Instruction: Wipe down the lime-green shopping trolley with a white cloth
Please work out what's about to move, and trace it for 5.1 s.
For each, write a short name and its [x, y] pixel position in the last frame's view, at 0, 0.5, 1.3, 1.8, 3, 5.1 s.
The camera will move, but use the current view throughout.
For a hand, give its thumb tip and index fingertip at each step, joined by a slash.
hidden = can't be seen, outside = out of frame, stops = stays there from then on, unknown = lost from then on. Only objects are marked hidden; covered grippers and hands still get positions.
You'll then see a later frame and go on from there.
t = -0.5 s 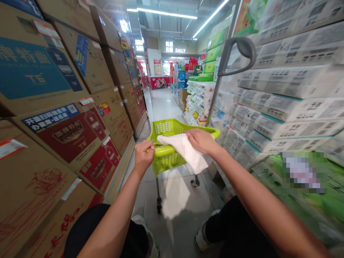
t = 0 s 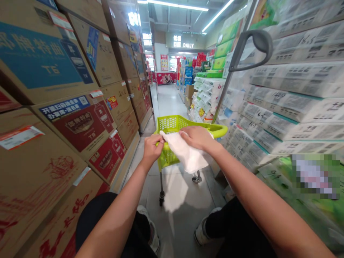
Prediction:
lime-green shopping trolley: [181, 142] [178, 143] [179, 143] [182, 143] [182, 143] [173, 145]
white cloth: [186, 150] [176, 150] [184, 146] [195, 149] [193, 147] [187, 153]
left hand: [163, 142]/[160, 147] [162, 144]/[159, 149] [160, 143]/[158, 148] [170, 143]/[168, 148] [167, 142]/[167, 149] [174, 156]/[171, 152]
right hand: [181, 133]/[183, 136] [173, 145]/[172, 141] [191, 140]/[187, 132] [184, 129]/[190, 131] [183, 125]/[190, 129] [174, 146]/[175, 144]

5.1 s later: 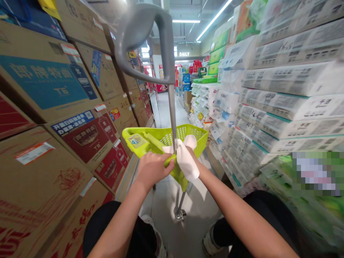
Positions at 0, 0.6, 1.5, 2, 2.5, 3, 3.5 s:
lime-green shopping trolley: [171, 150] [170, 160] [172, 159] [177, 157] [175, 159] [177, 156] [177, 156]
white cloth: [187, 158] [208, 159] [206, 158] [185, 164] [205, 163] [197, 163] [196, 163]
left hand: [172, 161]/[170, 157] [130, 167]/[128, 172] [131, 165]/[131, 169] [140, 161]/[140, 165] [136, 160]/[136, 163] [135, 158]/[135, 161] [133, 158]/[134, 160]
right hand: [173, 152]/[174, 149] [209, 151]/[208, 155] [199, 157]/[203, 156] [178, 162]/[184, 162] [197, 159]/[202, 159] [190, 159]/[196, 160] [188, 161]/[192, 160]

